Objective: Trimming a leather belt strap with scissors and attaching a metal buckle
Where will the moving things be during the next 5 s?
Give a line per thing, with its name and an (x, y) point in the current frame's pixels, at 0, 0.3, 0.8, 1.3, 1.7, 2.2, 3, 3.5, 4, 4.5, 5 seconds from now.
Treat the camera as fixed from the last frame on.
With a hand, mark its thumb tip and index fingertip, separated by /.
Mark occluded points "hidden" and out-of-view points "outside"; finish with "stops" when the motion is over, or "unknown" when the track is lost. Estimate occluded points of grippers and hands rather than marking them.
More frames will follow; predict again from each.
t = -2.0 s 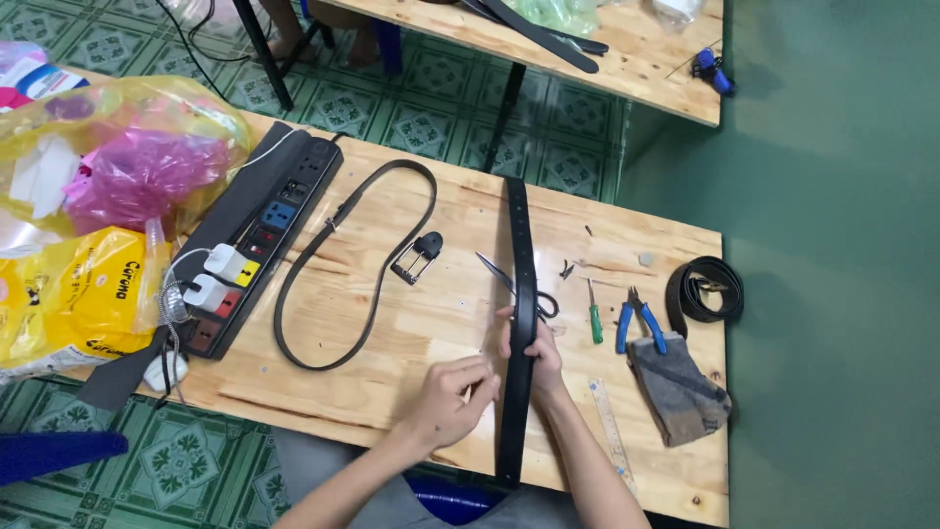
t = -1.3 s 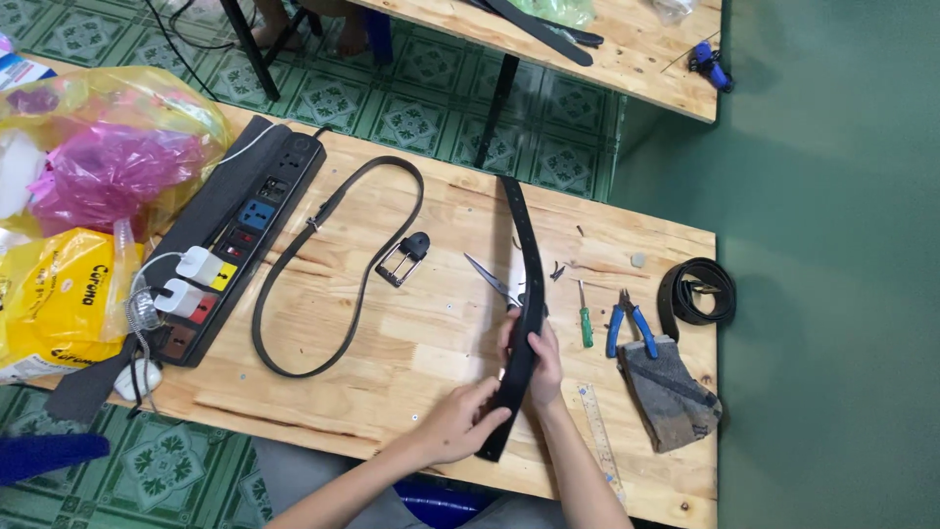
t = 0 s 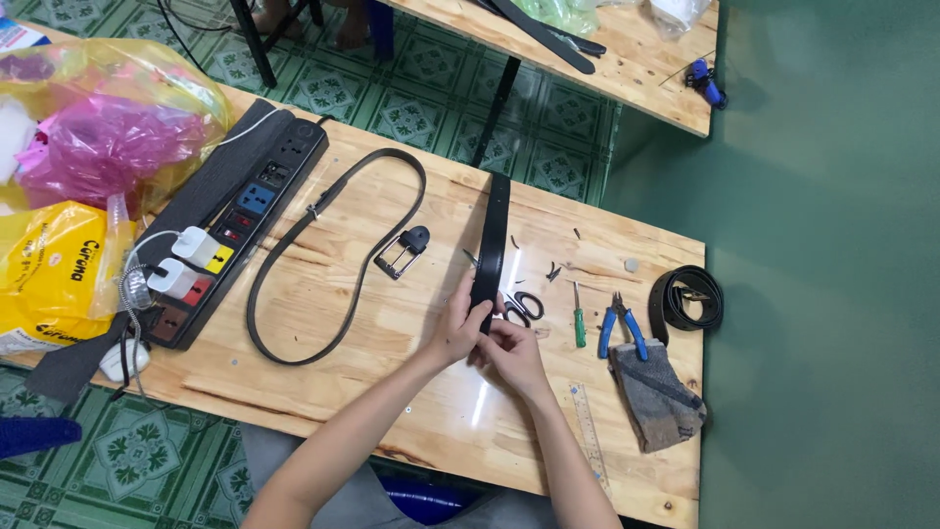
black leather belt strap: (492, 250) (480, 250) (479, 248) (485, 249) (498, 247) (500, 245) (498, 241) (509, 245) (521, 252) (544, 259) (545, 261)
left hand: (487, 297)/(496, 273) (484, 291)/(487, 261) (491, 293)/(487, 263) (494, 291)/(491, 279) (509, 310)/(504, 301) (515, 310)/(497, 312) (495, 298)/(499, 295) (501, 312)/(507, 300) (509, 335)/(519, 330) (516, 348)/(518, 342) (526, 335)/(514, 338)
right hand: (473, 337)/(472, 333) (477, 333)/(477, 328) (493, 323)/(494, 318) (500, 324)/(497, 320) (512, 322)/(508, 320) (507, 316)/(504, 311) (508, 315)/(510, 311) (517, 314)/(525, 303) (522, 317)/(539, 288) (535, 314)/(536, 309) (549, 313)/(536, 327)

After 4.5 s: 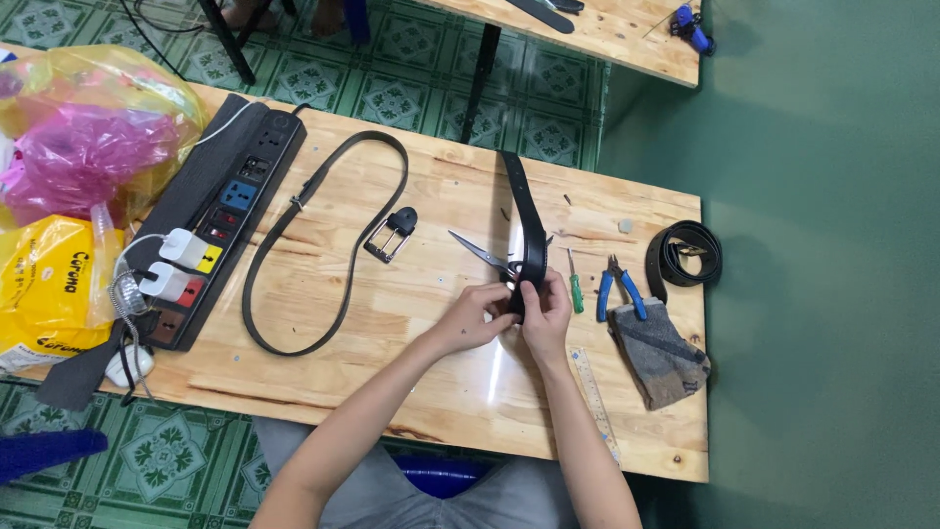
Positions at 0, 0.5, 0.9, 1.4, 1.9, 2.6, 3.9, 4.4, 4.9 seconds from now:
black leather belt strap: (532, 225) (532, 227) (492, 213) (489, 212) (485, 207) (498, 217) (481, 207) (494, 206) (496, 207)
left hand: (512, 317)/(513, 311) (519, 303)/(507, 307) (505, 279)/(490, 282) (496, 274)/(489, 274) (500, 273)/(491, 270) (494, 277)/(502, 276) (413, 267)/(410, 263) (505, 277)/(494, 268) (505, 274)/(495, 267)
right hand: (527, 281)/(529, 276) (541, 278)/(529, 294) (547, 276)/(535, 313) (497, 290)/(502, 296) (548, 283)/(556, 261) (538, 287)/(528, 290) (380, 267)/(386, 243) (352, 262)/(389, 229) (383, 239)/(382, 225)

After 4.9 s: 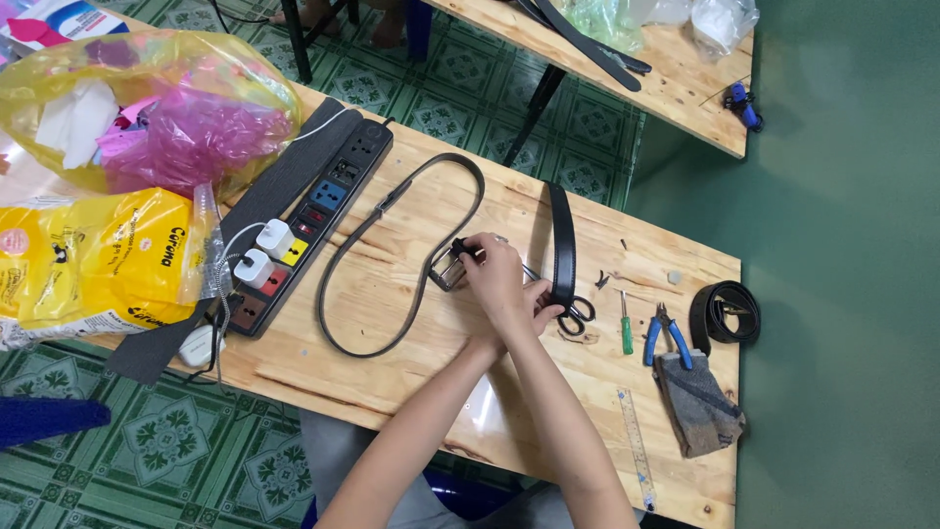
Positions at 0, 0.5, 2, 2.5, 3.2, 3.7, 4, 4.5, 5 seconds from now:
metal buckle with black leather tab: (455, 264) (444, 280) (574, 335) (551, 334) (552, 333) (555, 333) (555, 338) (559, 332) (552, 330)
left hand: (563, 306)/(555, 299) (561, 306)/(554, 298) (559, 321)/(579, 303) (561, 315)/(579, 318) (585, 330)/(585, 314) (584, 329)/(582, 322) (576, 327)/(578, 318) (578, 320)/(576, 313) (575, 320)/(570, 315)
right hand: (465, 258)/(467, 245) (450, 273)/(454, 260) (603, 326)/(606, 333) (585, 327)/(591, 325) (590, 316)/(598, 317) (587, 318)/(596, 316) (582, 319)/(593, 313) stops

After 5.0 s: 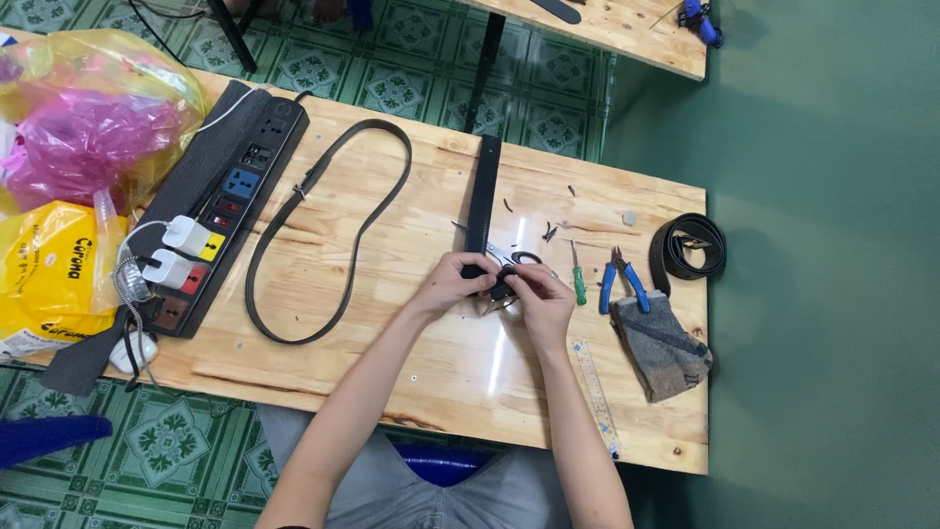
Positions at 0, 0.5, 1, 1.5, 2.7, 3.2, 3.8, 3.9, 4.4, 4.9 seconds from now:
left hand: (503, 278)/(499, 273) (500, 272)/(499, 265) (498, 262)/(493, 250) (483, 259)/(497, 251) (497, 260)/(494, 254) stops
right hand: (506, 276)/(513, 267) (508, 273)/(515, 273) (504, 278)/(506, 283) (504, 282)/(505, 282) (542, 264)/(538, 266) (600, 289)/(600, 282) (599, 291)/(598, 288) (599, 290)/(595, 288) (597, 286)/(590, 287) (522, 261)/(521, 254)

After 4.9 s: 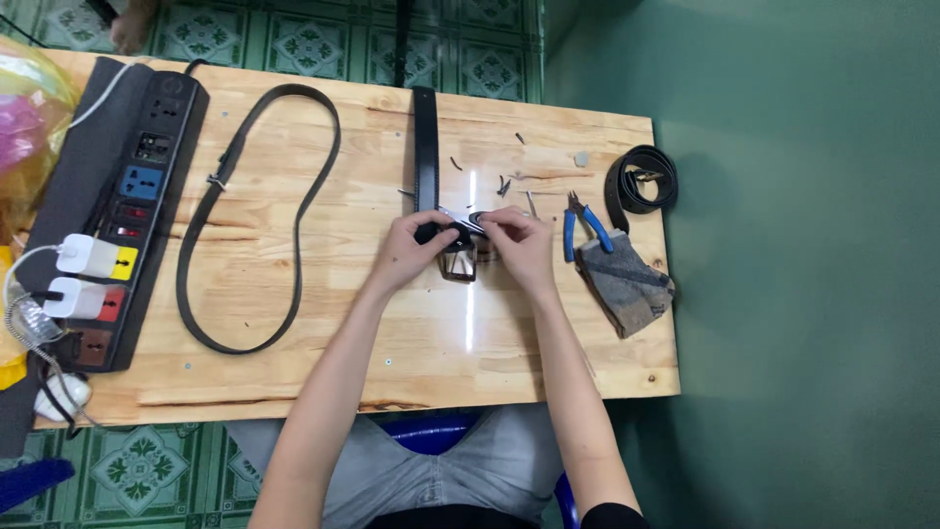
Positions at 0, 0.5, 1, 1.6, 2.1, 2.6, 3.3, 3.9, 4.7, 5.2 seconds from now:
metal buckle with black leather tab: (458, 256) (466, 270) (464, 271) (457, 268) (454, 271) (457, 267) (457, 266) (457, 268) (453, 286) (454, 277)
left hand: (456, 230)/(455, 220) (472, 248)/(464, 239) (468, 246)/(463, 235) (462, 244)/(455, 235) (461, 249)/(454, 240) (462, 245)/(458, 237) (462, 245)/(455, 236) (465, 249)/(457, 238) (424, 234)/(454, 191) (449, 244)/(459, 210)
right hand: (482, 224)/(480, 217) (475, 245)/(472, 238) (467, 250)/(467, 234) (467, 248)/(465, 235) (469, 251)/(466, 240) (471, 247)/(467, 236) (471, 242)/(468, 232) (469, 243)/(463, 237) (456, 261)/(456, 254) (469, 251)/(462, 241)

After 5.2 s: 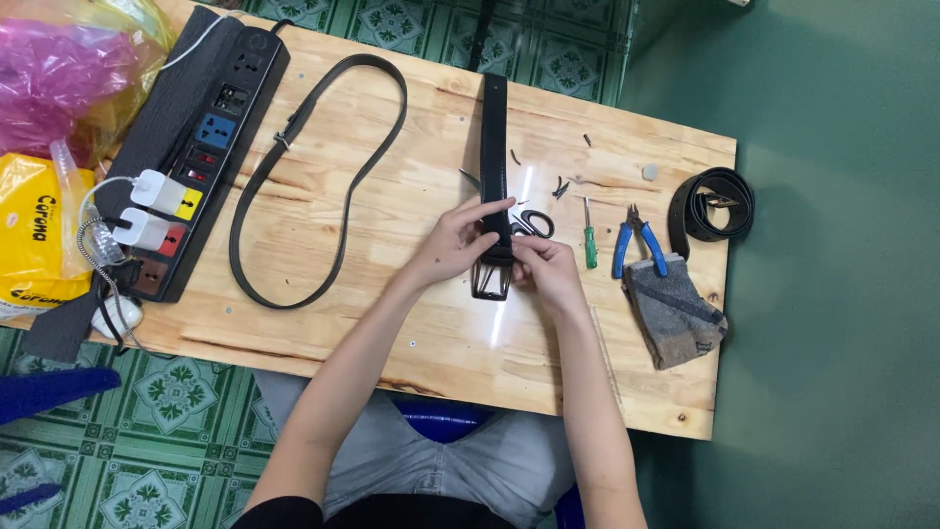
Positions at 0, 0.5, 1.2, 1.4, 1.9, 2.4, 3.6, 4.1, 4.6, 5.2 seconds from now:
left hand: (493, 239)/(509, 206) (500, 254)/(507, 211) (503, 260)/(507, 209) (502, 260)/(505, 206) (502, 256)/(503, 200) (506, 263)/(507, 207) (497, 253)/(503, 196) (499, 257)/(504, 208) stops

